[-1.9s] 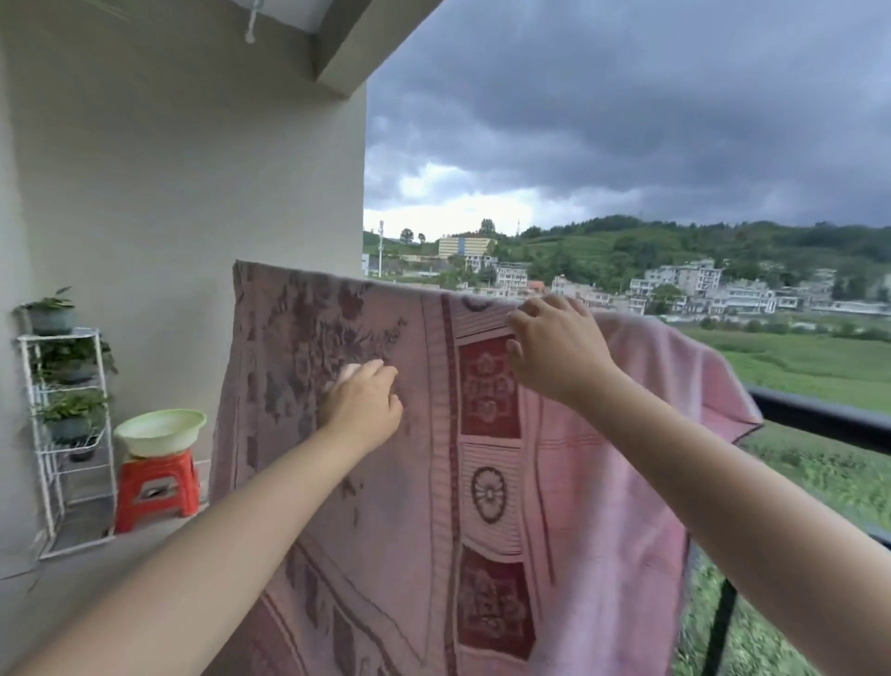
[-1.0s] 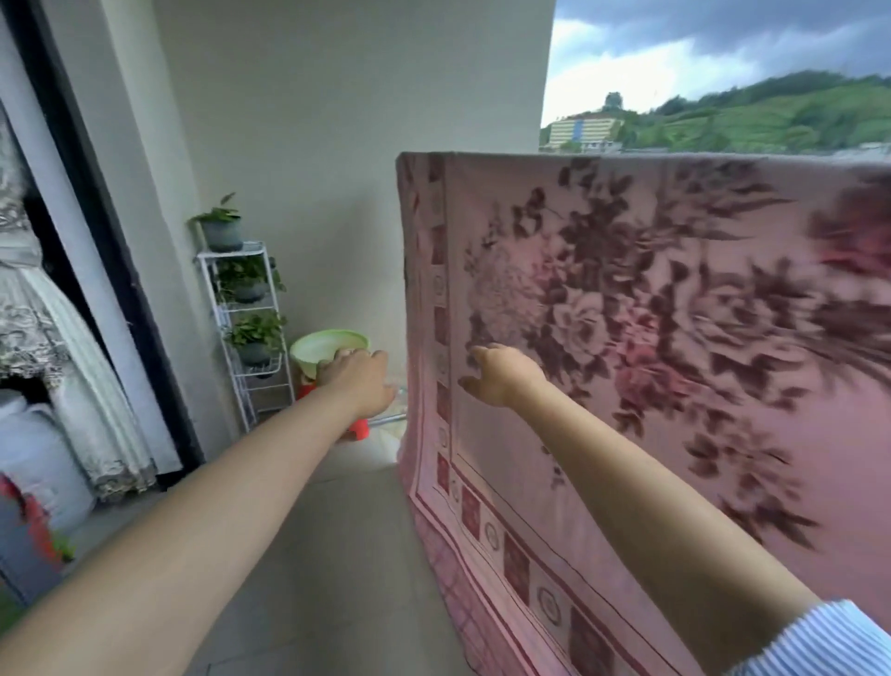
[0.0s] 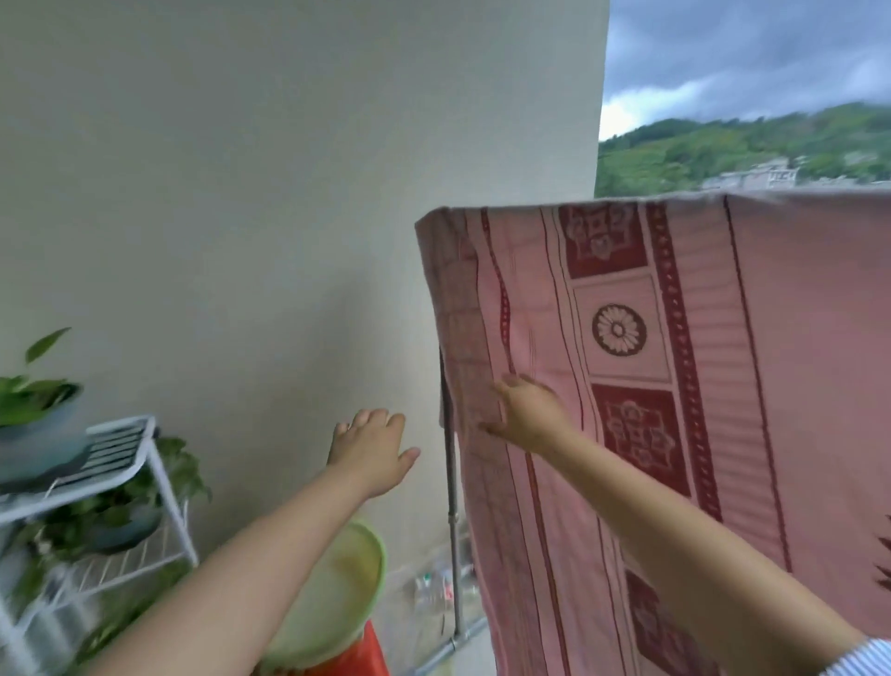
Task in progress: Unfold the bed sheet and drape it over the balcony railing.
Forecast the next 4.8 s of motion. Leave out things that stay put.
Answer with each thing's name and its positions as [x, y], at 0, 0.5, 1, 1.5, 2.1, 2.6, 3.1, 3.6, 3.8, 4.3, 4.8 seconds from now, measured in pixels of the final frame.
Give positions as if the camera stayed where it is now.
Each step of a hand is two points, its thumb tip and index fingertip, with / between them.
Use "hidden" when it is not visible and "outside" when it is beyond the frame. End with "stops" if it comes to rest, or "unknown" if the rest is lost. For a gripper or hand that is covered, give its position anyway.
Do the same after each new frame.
pink floral bed sheet: [696, 432] [531, 311] [486, 262] [559, 278] [497, 299] [505, 272] [513, 280] [494, 311] [481, 296] [520, 279] [472, 298]
left hand: [417, 444]/[398, 417] [455, 234]/[448, 209] [442, 189]/[448, 195] [516, 201]/[515, 211] [466, 243]/[454, 225] [440, 167]/[448, 171] [474, 200]/[463, 210] [449, 243]/[454, 253] [430, 212]/[436, 227] [466, 199]/[466, 207] [433, 221]/[438, 222]
right hand: [475, 423]/[485, 384] [491, 227]/[486, 208] [502, 186]/[502, 195] [539, 199]/[569, 211] [516, 227]/[522, 206] [517, 161]/[519, 170] [498, 191]/[515, 211] [490, 213]/[497, 209] [507, 193]/[503, 198] [499, 210]/[522, 215] [477, 217]/[483, 204]

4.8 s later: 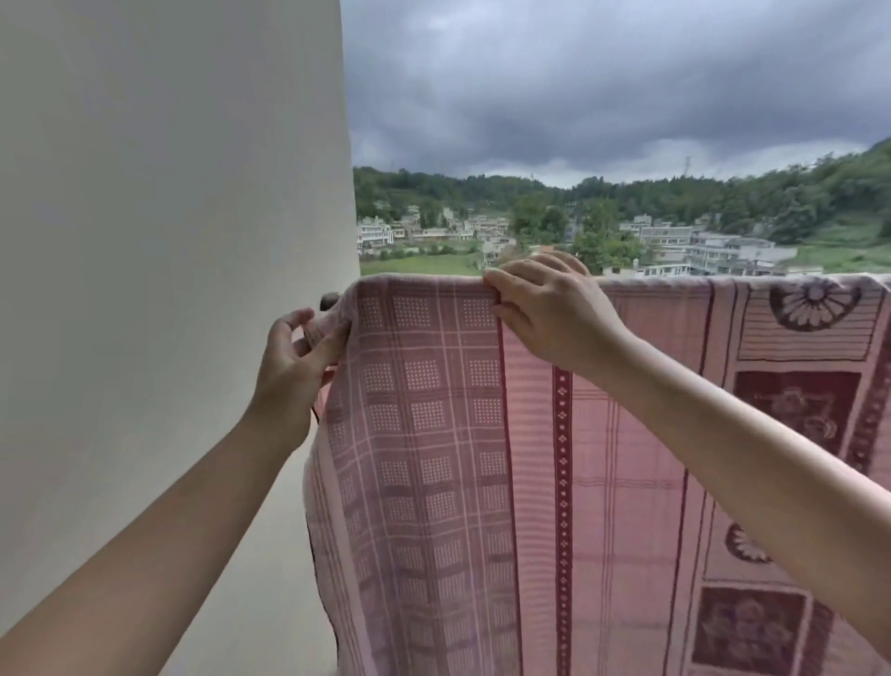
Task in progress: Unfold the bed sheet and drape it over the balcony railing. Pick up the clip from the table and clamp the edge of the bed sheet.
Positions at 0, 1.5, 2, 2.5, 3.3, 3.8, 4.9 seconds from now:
pink floral bed sheet: [606, 481] outside stops
left hand: [342, 317]/[338, 314] outside unknown

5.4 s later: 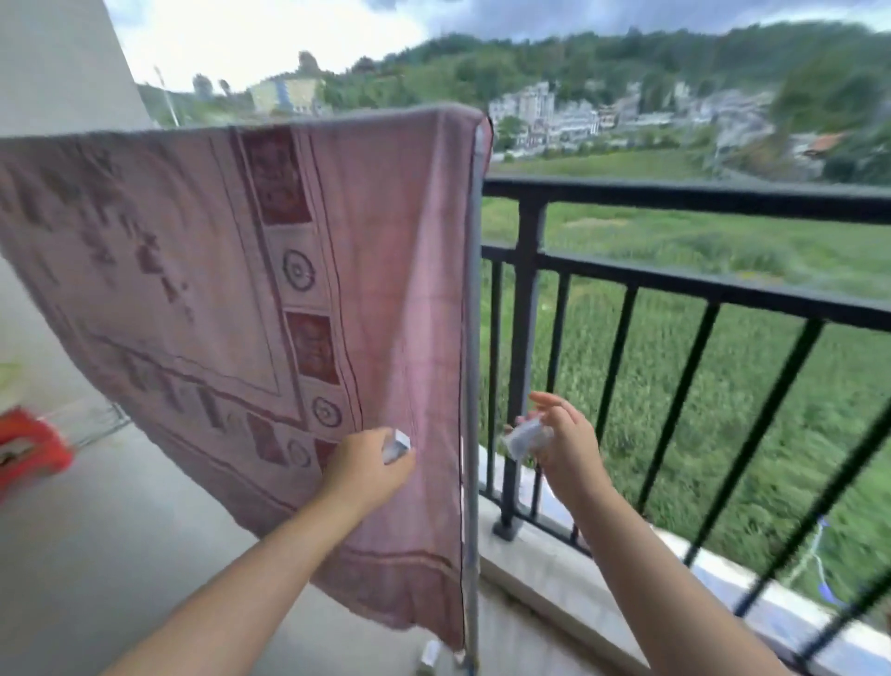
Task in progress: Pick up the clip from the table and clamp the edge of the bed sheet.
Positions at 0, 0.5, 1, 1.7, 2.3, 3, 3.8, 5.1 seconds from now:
pink floral bed sheet: [265, 321] [265, 321] [294, 322] [319, 292] [309, 301] [362, 347] [381, 348] [407, 311]
light gray plastic clip: [395, 446] [444, 271] [444, 275] [466, 262] [456, 266] [450, 270] [485, 267] [480, 264]
light gray plastic clip: [526, 438] [512, 261] [484, 238] [530, 234] [495, 291] [525, 312] hidden [518, 326]
left hand: [413, 443]/[390, 464] [467, 258]/[446, 258] [464, 262]/[465, 269] [478, 257]/[494, 261] [473, 264]/[485, 266] [466, 267]/[480, 271] [487, 239]/[501, 235] [468, 254]/[482, 263]
right hand: [541, 419]/[524, 401] [481, 218]/[470, 208] [454, 195]/[465, 212] [494, 197]/[517, 197] [467, 270]/[485, 266] [492, 271]/[510, 273] [488, 296]/[485, 313] [505, 315]/[503, 306]

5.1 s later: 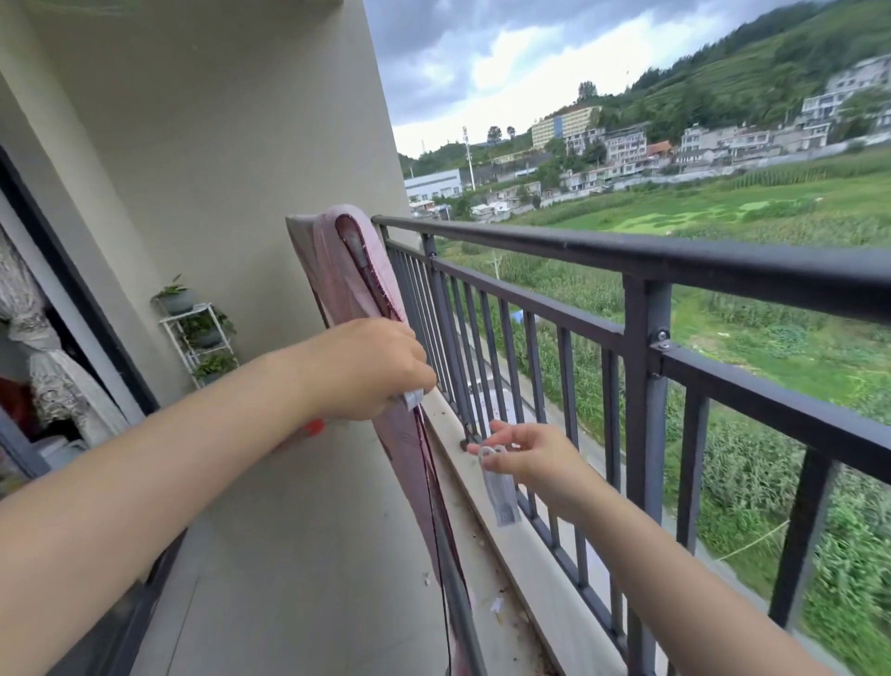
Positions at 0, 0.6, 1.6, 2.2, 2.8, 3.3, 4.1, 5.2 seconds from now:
pink floral bed sheet: [397, 418] [394, 428] [388, 483] [367, 459] [385, 433] [394, 426] [381, 417] [401, 442]
light gray plastic clip: [412, 399] [396, 408] [381, 404] [419, 548] [532, 582] [500, 611] [530, 589] [551, 593]
light gray plastic clip: [498, 484] [501, 458] [449, 425] stops
left hand: [365, 392]/[390, 405] [369, 376]/[368, 402] [400, 415]/[397, 383] [405, 533]/[403, 533] [437, 534]/[443, 550] [467, 510]/[454, 541] [419, 553]/[432, 559] [471, 554]/[462, 574]
right hand: [473, 466]/[471, 453] [472, 432]/[469, 418] [450, 448]/[475, 402] [443, 578]/[444, 532] [533, 551]/[513, 536] [469, 554]/[467, 571] [474, 609]/[476, 619] [532, 609]/[534, 577]

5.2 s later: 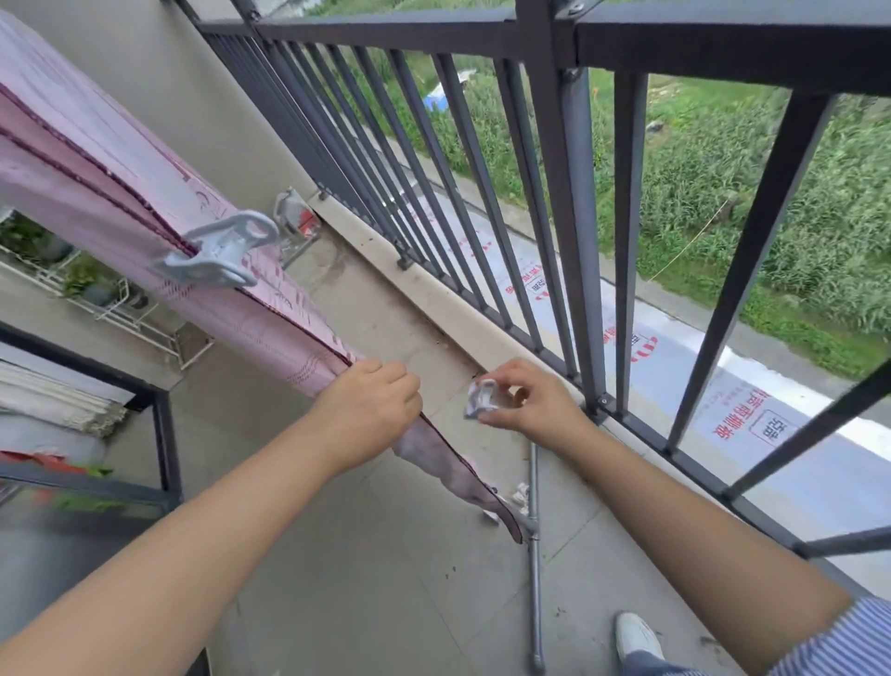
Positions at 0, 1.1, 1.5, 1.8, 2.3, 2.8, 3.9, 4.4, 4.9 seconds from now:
pink floral bed sheet: [237, 300] [246, 296] [377, 178] stops
light gray plastic clip: [486, 399] [473, 448] [433, 449] [433, 449] [433, 449] [433, 449] [433, 449] [433, 449] hidden
light gray plastic clip: hidden hidden hidden hidden hidden hidden hidden outside [53, 438]
light gray plastic clip: hidden hidden hidden hidden hidden hidden hidden outside [114, 420]
left hand: [385, 394]/[385, 416] [422, 431]/[423, 434] outside unknown
right hand: [475, 414]/[471, 382] [500, 454]/[508, 406] outside unknown

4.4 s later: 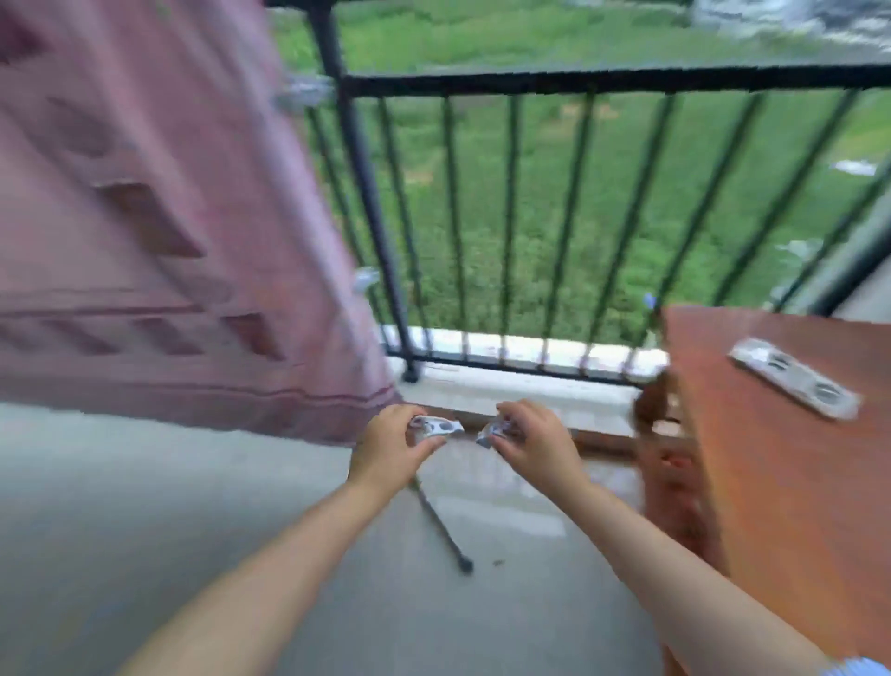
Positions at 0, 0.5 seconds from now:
light gray plastic clip: [436, 426] outside
light gray plastic clip: [496, 431] outside
left hand: [443, 434]/[426, 413] outside
right hand: [487, 443]/[498, 424] outside

